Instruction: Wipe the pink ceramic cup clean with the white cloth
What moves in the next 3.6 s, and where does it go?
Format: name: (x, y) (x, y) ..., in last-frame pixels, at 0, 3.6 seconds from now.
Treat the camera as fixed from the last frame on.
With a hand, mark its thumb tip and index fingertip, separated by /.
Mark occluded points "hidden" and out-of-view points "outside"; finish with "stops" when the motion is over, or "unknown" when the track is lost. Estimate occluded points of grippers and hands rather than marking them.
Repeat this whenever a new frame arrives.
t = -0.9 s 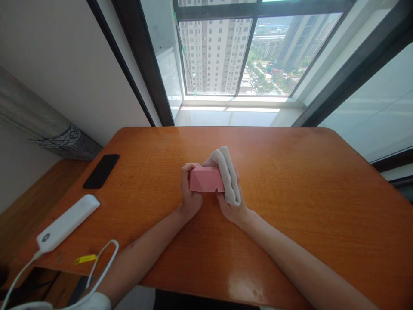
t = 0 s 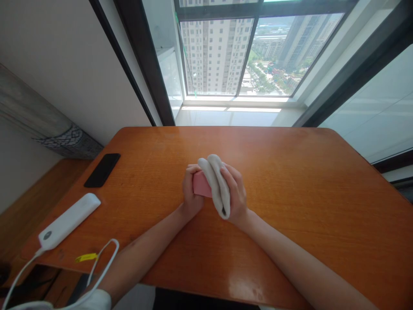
white cloth: (217, 183) (206, 182)
right hand: (216, 193)/(225, 169) (213, 203)/(210, 183)

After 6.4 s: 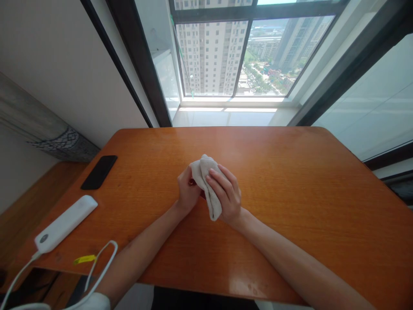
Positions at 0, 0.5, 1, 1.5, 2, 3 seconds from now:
pink ceramic cup: hidden (200, 194) (198, 190) (196, 185) (193, 181) (197, 184)
left hand: (207, 174)/(202, 174) (205, 171)/(201, 179) (198, 167)/(201, 175) stops

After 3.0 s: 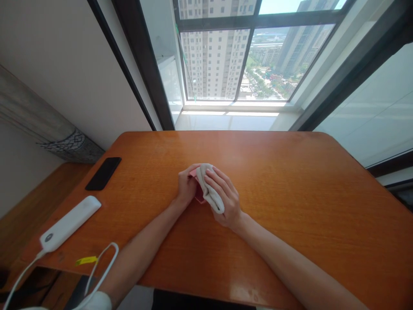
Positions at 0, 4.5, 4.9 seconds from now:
pink ceramic cup: (199, 187) (191, 178) (197, 177)
white cloth: (209, 187) (210, 177) (212, 184)
left hand: (201, 172)/(205, 173) (194, 163)/(199, 162) (192, 171)/(193, 162)
right hand: (210, 200)/(206, 180) (214, 174)/(199, 174) (219, 174)/(209, 175)

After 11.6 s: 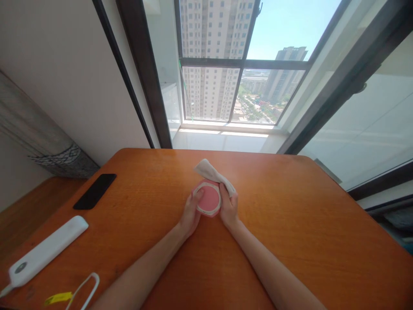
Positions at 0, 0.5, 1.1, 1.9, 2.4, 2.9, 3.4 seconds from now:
pink ceramic cup: (208, 199) (201, 199) (206, 191) (198, 199) (200, 205) (187, 191) (198, 200)
white cloth: (215, 175) (209, 177) (202, 175) (208, 179) (196, 183) (195, 194) (227, 179)
left hand: (202, 189)/(207, 187) (196, 187)/(200, 185) (216, 206)/(210, 200) (204, 209)/(196, 219) (197, 214)/(192, 227) (189, 203)/(187, 214) (194, 205)/(193, 214)
right hand: (221, 182)/(215, 182) (212, 184)/(205, 179) (216, 183)/(203, 184) (210, 178)/(201, 179) (203, 184)/(190, 184) (192, 205)/(191, 210) (245, 171)/(235, 172)

